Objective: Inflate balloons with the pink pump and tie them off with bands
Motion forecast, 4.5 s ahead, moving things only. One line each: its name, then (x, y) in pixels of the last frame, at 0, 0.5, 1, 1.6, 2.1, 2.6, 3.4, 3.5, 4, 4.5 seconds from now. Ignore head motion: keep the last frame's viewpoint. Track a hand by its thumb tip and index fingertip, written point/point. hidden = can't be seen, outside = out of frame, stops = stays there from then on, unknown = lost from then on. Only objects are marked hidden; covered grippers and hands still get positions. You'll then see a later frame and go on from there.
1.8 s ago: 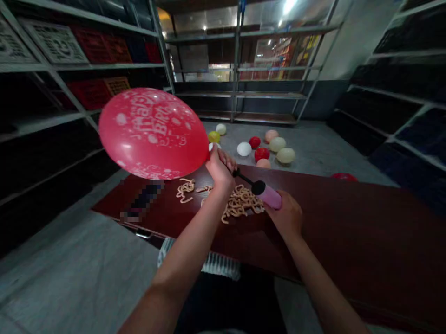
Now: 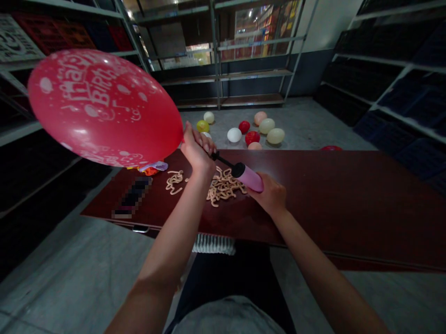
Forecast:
red Happy Birthday balloon: (105, 109) (186, 122) (106, 146) (110, 162) (151, 109) (118, 134) (95, 162) (93, 144) (182, 136) (127, 149)
pink hand pump: (247, 176) (254, 174) (230, 186) (238, 180) (257, 175) (240, 181) (239, 180) (242, 179) (257, 176) (241, 180)
left hand: (187, 124)/(197, 144) (225, 135)/(229, 153) (168, 149)/(172, 164) (161, 147)/(167, 159) (219, 141)/(231, 162) (186, 148)/(195, 166) (159, 145)/(169, 160) (168, 138)/(178, 155) (227, 137)/(235, 159) (190, 139)/(198, 157)
right hand: (247, 185)/(254, 175) (252, 182)/(260, 173) (235, 194)/(240, 179) (244, 187)/(249, 175) (254, 179)/(262, 168) (242, 187)/(249, 175) (243, 186)/(251, 175) (244, 186)/(253, 174) (255, 179)/(262, 171) (242, 185)/(250, 176)

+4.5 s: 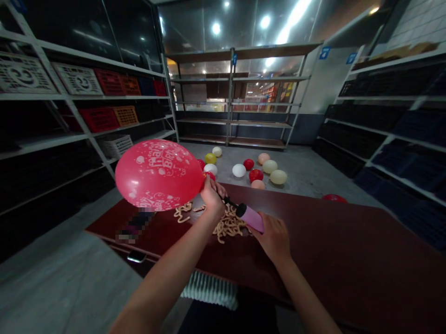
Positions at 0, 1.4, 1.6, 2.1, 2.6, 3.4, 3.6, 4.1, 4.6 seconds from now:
red Happy Birthday balloon: (159, 175) (205, 137) (196, 153) (126, 162) (138, 161) (237, 128) (201, 144) (138, 143) (167, 120)
pink hand pump: (250, 217) (263, 212) (257, 213) (245, 219) (246, 218) (260, 213) (253, 214) (239, 221) (246, 217)
left hand: (210, 174)/(214, 190) (244, 171)/(248, 190) (232, 172)/(235, 189) (186, 171)/(189, 186) (183, 166)/(188, 180) (250, 168)/(247, 182) (235, 168)/(234, 179) (187, 167)/(184, 178) (203, 155)/(203, 168)
right hand: (250, 223)/(258, 215) (257, 218)/(268, 211) (253, 221)/(263, 212) (246, 227)/(254, 216) (246, 227)/(254, 216) (257, 221)/(263, 209) (252, 224)/(257, 209) (243, 232)/(244, 214) (248, 226)/(251, 211)

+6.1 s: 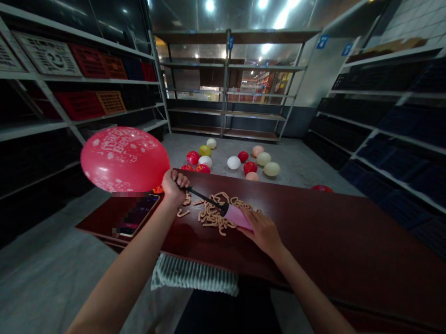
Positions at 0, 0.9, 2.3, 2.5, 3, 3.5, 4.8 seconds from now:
red Happy Birthday balloon: (125, 160) (241, 124) (144, 121) (193, 106) (209, 124) (135, 139) (203, 147)
pink hand pump: (235, 215) (256, 202) (245, 209) (249, 206) (249, 203) (237, 212) (251, 207)
left hand: (176, 168)/(174, 180) (261, 158)/(258, 170) (208, 142)/(208, 161) (241, 148)/(239, 169) (243, 158)/(242, 173) (187, 164)/(186, 176) (248, 167)/(247, 184)
right hand: (240, 225)/(240, 208) (259, 211)/(264, 199) (247, 220)/(251, 202) (251, 217)/(258, 200) (252, 215)/(260, 199) (242, 222)/(242, 206) (256, 213)/(259, 198)

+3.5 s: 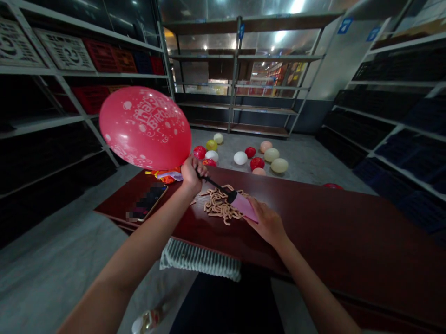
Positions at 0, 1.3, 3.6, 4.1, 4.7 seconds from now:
red Happy Birthday balloon: (145, 128) (210, 137) (224, 135) (238, 147) (280, 159)
pink hand pump: (242, 204) (262, 200) hidden (189, 190) (189, 190)
left hand: (194, 154)/(193, 166) (254, 159)/(252, 175) (196, 180)/(192, 176) (235, 189)/(234, 194) (246, 192)/(242, 190)
right hand: (246, 213)/(247, 197) (260, 205)/(264, 189) (202, 186)/(188, 172) (244, 187)/(240, 189) (257, 179)/(253, 179)

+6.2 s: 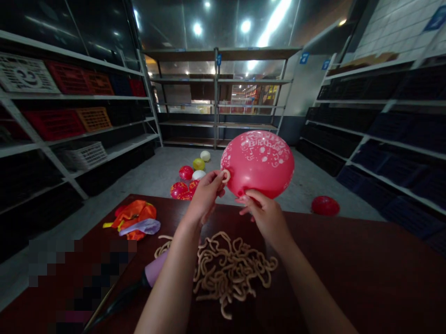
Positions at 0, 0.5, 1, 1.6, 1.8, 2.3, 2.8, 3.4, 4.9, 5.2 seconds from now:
red Happy Birthday balloon: (257, 165) (262, 167) (249, 183) (248, 178) (250, 185) (251, 183) (268, 163) (262, 180) (255, 180) (251, 183)
beige tie band: (226, 176) (237, 180) (256, 190) (270, 182) (265, 182) (261, 190) (249, 188) (261, 187) (252, 192) (255, 196)
left hand: (227, 172)/(227, 178) (239, 178)/(241, 182) (254, 196)/(258, 193) (265, 192)/(274, 190) (263, 193)/(273, 194) (256, 188)/(260, 187) (251, 178)/(252, 176) (248, 179)/(251, 188) (251, 188)/(252, 192) (259, 191)/(260, 196)
right hand: (243, 194)/(239, 196) (245, 200)/(240, 203) (242, 207)/(233, 210) (268, 192)/(248, 186) (275, 185)/(248, 181) (276, 185)/(273, 200) (241, 204)/(242, 201) (274, 188)/(281, 191) (263, 199)/(262, 197) (261, 196)/(259, 199)

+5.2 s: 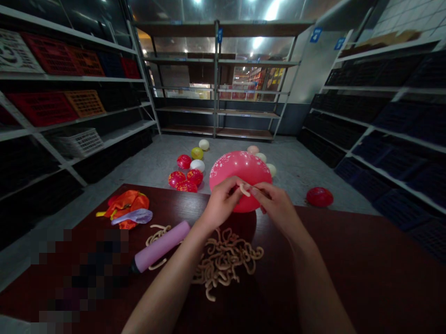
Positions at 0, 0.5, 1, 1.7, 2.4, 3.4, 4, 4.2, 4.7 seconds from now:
red Happy Birthday balloon: (240, 177) (241, 174) (232, 177) (243, 171) (238, 165) (240, 168) (251, 148) (252, 141) (229, 175)
beige tie band: (244, 190) (246, 192) (234, 182) (252, 186) (245, 183) (244, 184) (252, 184) stops
left hand: (247, 186)/(249, 191) (248, 190)/(252, 189) (241, 177)/(235, 172) (250, 189)/(257, 182) (246, 184)/(246, 185) (245, 184)/(245, 184) (247, 184)/(251, 184) (246, 186)/(252, 184) (245, 187)/(250, 184)
right hand: (250, 190)/(248, 193) (241, 195)/(236, 191) (236, 191)/(236, 188) (255, 182)/(249, 184) (253, 184)/(248, 186) (249, 185)/(247, 186) (256, 182)/(254, 182) stops

